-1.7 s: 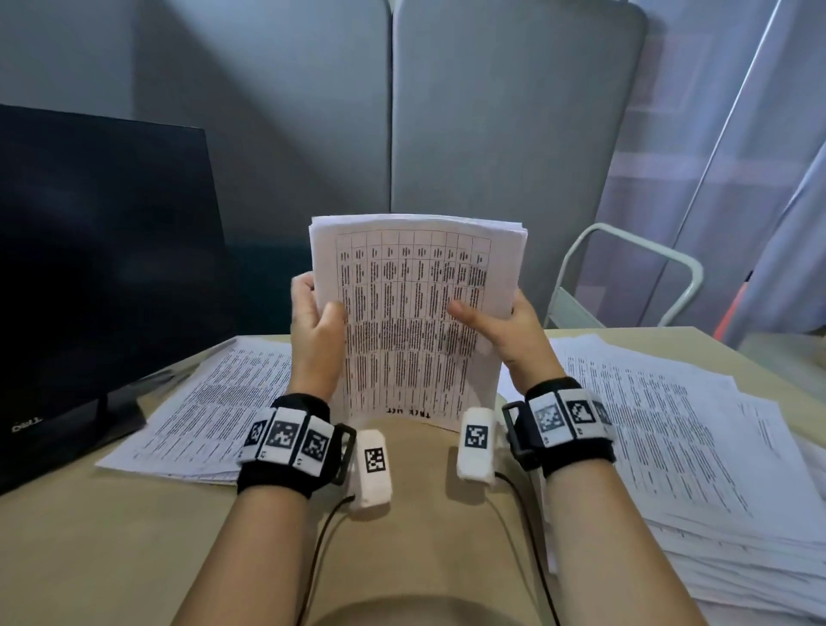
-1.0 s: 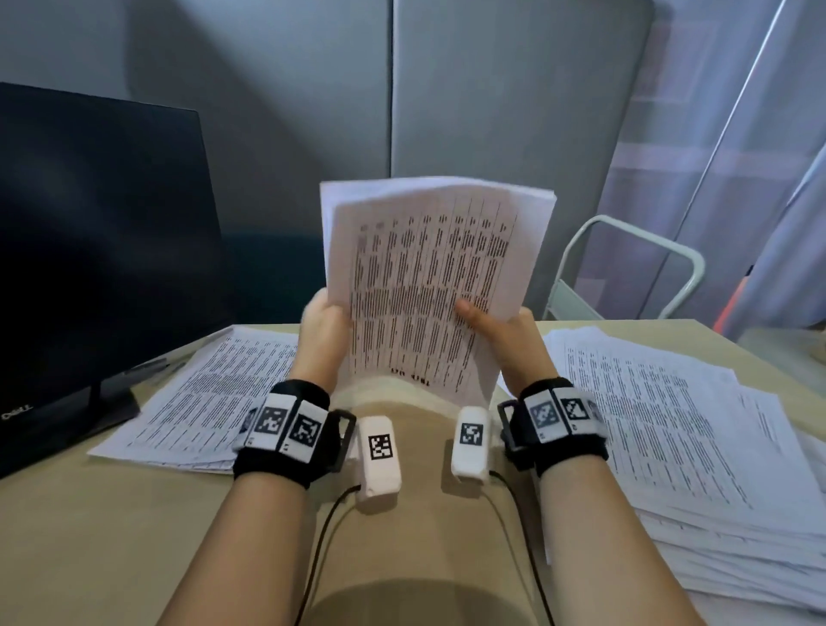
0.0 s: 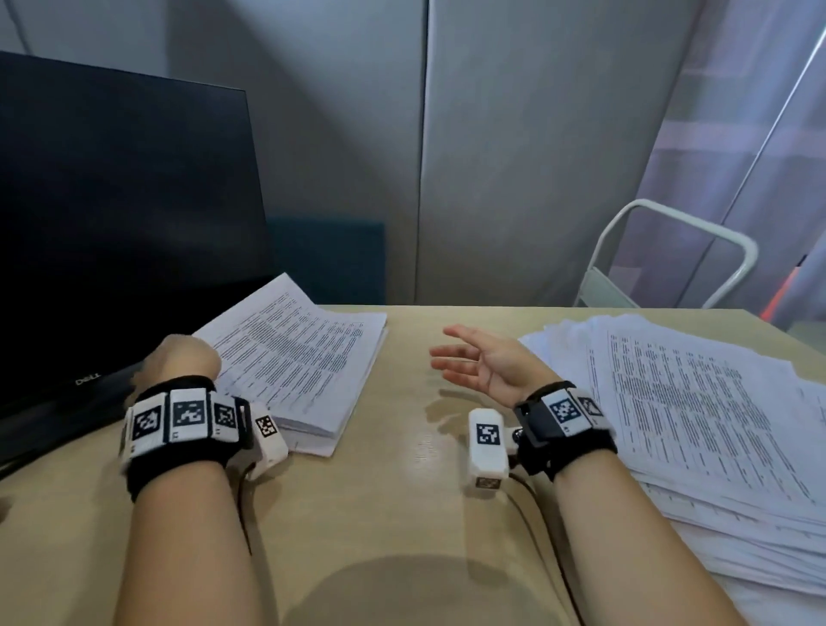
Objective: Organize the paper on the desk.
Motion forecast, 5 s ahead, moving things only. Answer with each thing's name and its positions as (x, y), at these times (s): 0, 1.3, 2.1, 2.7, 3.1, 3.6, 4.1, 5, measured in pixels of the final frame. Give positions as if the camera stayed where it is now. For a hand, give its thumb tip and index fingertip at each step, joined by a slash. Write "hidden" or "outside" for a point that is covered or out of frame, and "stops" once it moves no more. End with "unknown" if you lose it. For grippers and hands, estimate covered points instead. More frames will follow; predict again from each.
paper stack marked TASK LIST: (277, 355) (274, 363) (274, 363) (274, 363) (274, 363) (274, 363) (306, 355) hidden
sheaf of printed tables: (690, 407) (589, 412) (527, 240) (485, 279) (489, 258) (470, 275) (462, 325) (394, 365)
left hand: (190, 367)/(178, 369) (528, 404)/(533, 391) (444, 273)/(444, 247) (396, 265)/(395, 254) (410, 261)/(421, 248) (409, 329)/(421, 324) (273, 337)/(285, 322) (348, 365)/(333, 354)
right hand: (453, 326)/(443, 333) (635, 329)/(654, 349) (575, 268)/(584, 247) (518, 260)/(530, 241) (502, 265)/(512, 247) (490, 339)/(490, 336) (477, 363)/(474, 357) (425, 385)/(426, 374)

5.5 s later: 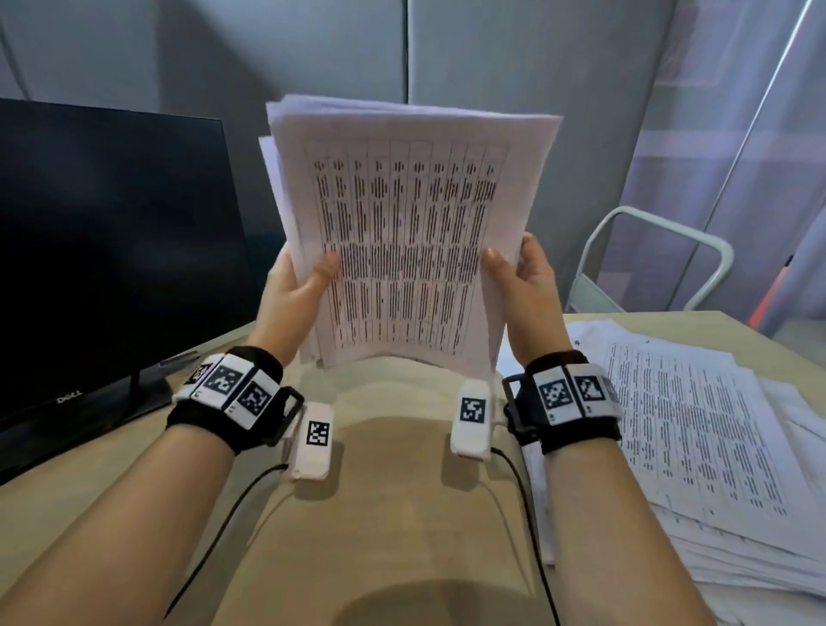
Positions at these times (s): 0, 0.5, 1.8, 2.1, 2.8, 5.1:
sheaf of printed tables: (407, 239) (398, 258) (451, 327) (444, 331) (441, 331) (428, 332)
left hand: (335, 249)/(331, 236) (320, 271)/(322, 264) (385, 327)/(415, 289) (368, 337)/(402, 295) (366, 336)/(395, 307) (347, 374)/(335, 362)
right hand: (485, 250)/(487, 240) (461, 235)/(458, 237) (484, 258)/(478, 223) (481, 263)/(479, 233) (493, 268)/(487, 242) (478, 357)/(479, 364)

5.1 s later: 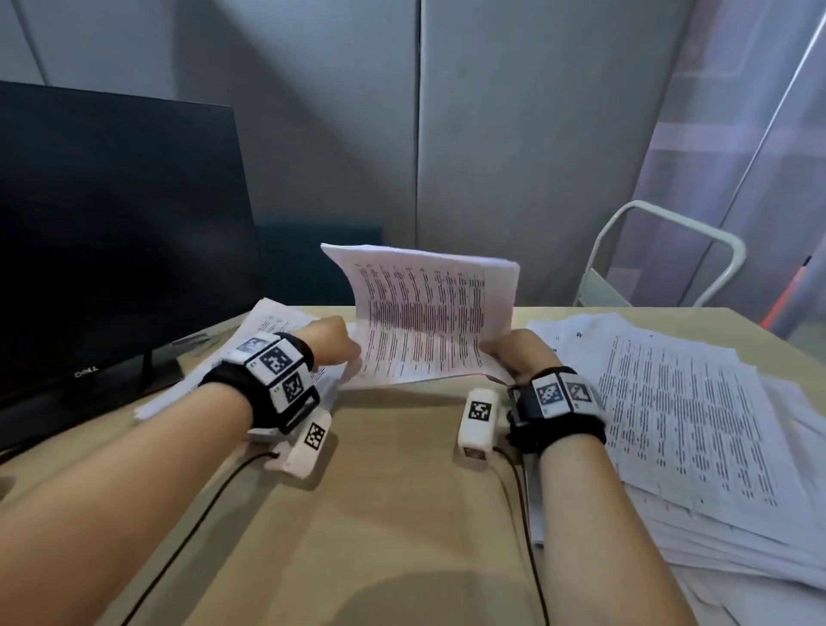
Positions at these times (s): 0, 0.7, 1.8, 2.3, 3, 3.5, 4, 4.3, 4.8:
sheaf of printed tables: (426, 316) (423, 369) (423, 369) (423, 369) (423, 369) (423, 369) (423, 369) (423, 369) hidden
thin sheaf of printed tables: (684, 419) (684, 419) (702, 292) (453, 273) (462, 256) (450, 275) (424, 284) (415, 282) (425, 358)
left hand: (350, 358)/(339, 347) (362, 369)/(337, 370) (572, 311)/(578, 268) (376, 289)/(378, 259) (395, 329)/(399, 311) (392, 311)/(399, 294) (385, 268)/(385, 250) (382, 280)/(383, 266) (391, 347)/(373, 348)
right hand: (479, 346)/(480, 352) (518, 323)/(531, 330) (733, 287)/(726, 306) (493, 269)/(498, 252) (501, 300)/(501, 295) (481, 336)/(472, 344) (449, 349)/(437, 350) (438, 352)/(431, 359) (482, 365)/(502, 362)

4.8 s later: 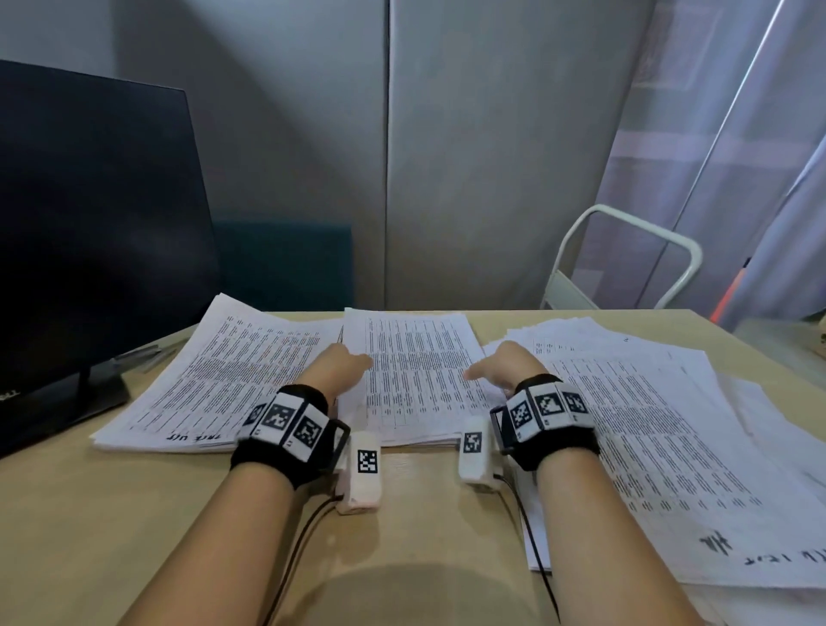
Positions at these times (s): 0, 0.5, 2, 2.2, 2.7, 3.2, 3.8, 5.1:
thin sheaf of printed tables: (413, 374) (425, 383) (419, 371) (431, 379) (455, 397) stops
paper stack marked HR: (652, 439) (652, 439) (652, 439) (652, 439) (613, 440) (610, 446) (604, 258) (422, 282)
left hand: (368, 357)/(348, 358) (380, 372)/(361, 364) (346, 370)/(337, 352) (382, 354)/(355, 318) (551, 442)/(519, 410) (552, 459)/(533, 423) (494, 301)/(456, 292) (362, 270)/(329, 220)
right hand: (465, 374)/(484, 369) (476, 378)/(475, 373) (450, 373)/(469, 380) (496, 340)/(515, 355) (673, 393)/(696, 410) (655, 373)/(682, 389) (687, 260)/(701, 214) (474, 237)/(551, 146)

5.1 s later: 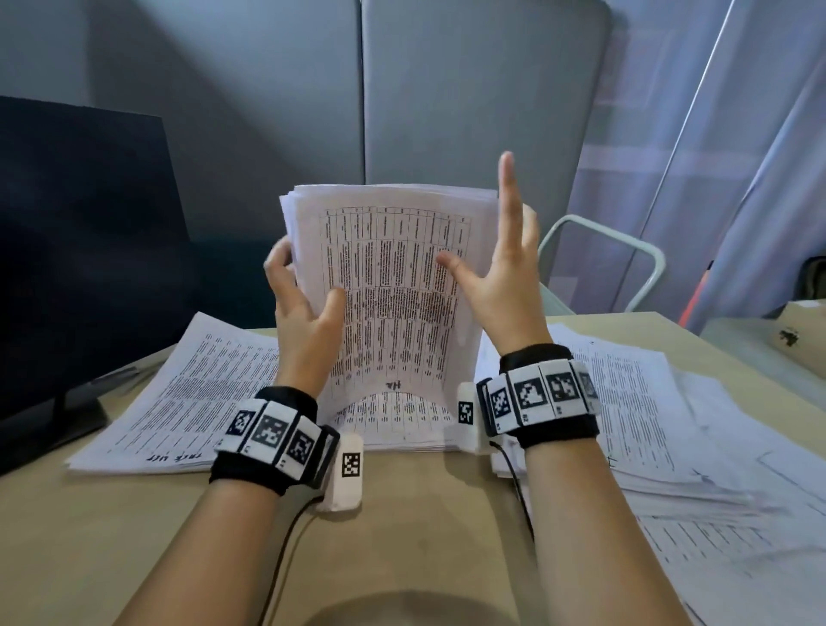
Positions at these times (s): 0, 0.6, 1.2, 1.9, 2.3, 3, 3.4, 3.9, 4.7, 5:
paper stack marked HR: (394, 297) (401, 313) (398, 275) (392, 384) (393, 378) stops
paper stack marked IT: (626, 400) (626, 400) (626, 400) (626, 400) (587, 400) (642, 341) (790, 278) hidden hidden hidden
left hand: (338, 286)/(304, 240) (326, 274)/(331, 258) (322, 323)/(327, 304) (317, 372)/(315, 369) (493, 401)/(490, 386) (532, 418)/(509, 407) (489, 275)/(479, 264) (311, 266)/(302, 252) (266, 186)/(297, 184) (273, 327)/(269, 298)
right hand: (442, 252)/(508, 168) (456, 255)/(463, 256) (425, 295)/(433, 300) (435, 356)/(451, 367) (629, 376)/(654, 394) (675, 359)/(677, 342) (647, 314)/(654, 287) (456, 276)/(459, 256) (474, 206)/(482, 206) (421, 359)/(427, 331)

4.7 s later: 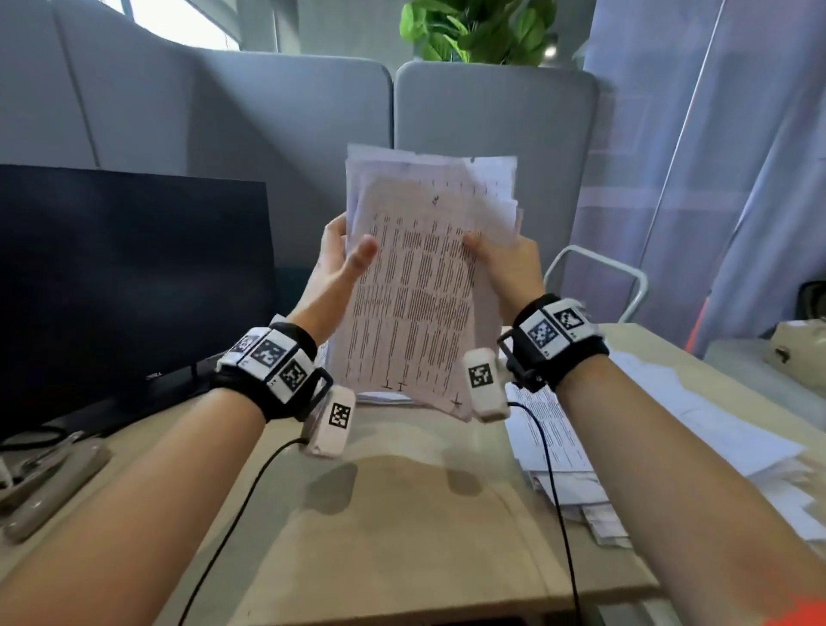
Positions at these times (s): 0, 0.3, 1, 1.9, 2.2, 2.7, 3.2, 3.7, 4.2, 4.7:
paper stack marked IT: (419, 284) (404, 339) (375, 320) (375, 367) (361, 337) (420, 333) (403, 364) (405, 376) (380, 419) (368, 429)
left hand: (381, 230)/(377, 227) (357, 300)/(350, 288) (291, 320)/(294, 294) (299, 348)/(310, 342) (297, 339)/(305, 327) (364, 346)/(364, 308) (377, 321)/(406, 287) (373, 332)/(400, 302) (354, 389)/(360, 377) (329, 406)/(318, 353)
right hand: (465, 237)/(471, 237) (436, 324)/(440, 310) (450, 345)/(450, 331) (430, 376)/(426, 357) (450, 353)/(452, 352) (451, 342)/(450, 323) (448, 298)/(448, 247) (455, 298)/(448, 269) (438, 354)/(444, 356) (420, 379)/(425, 379)

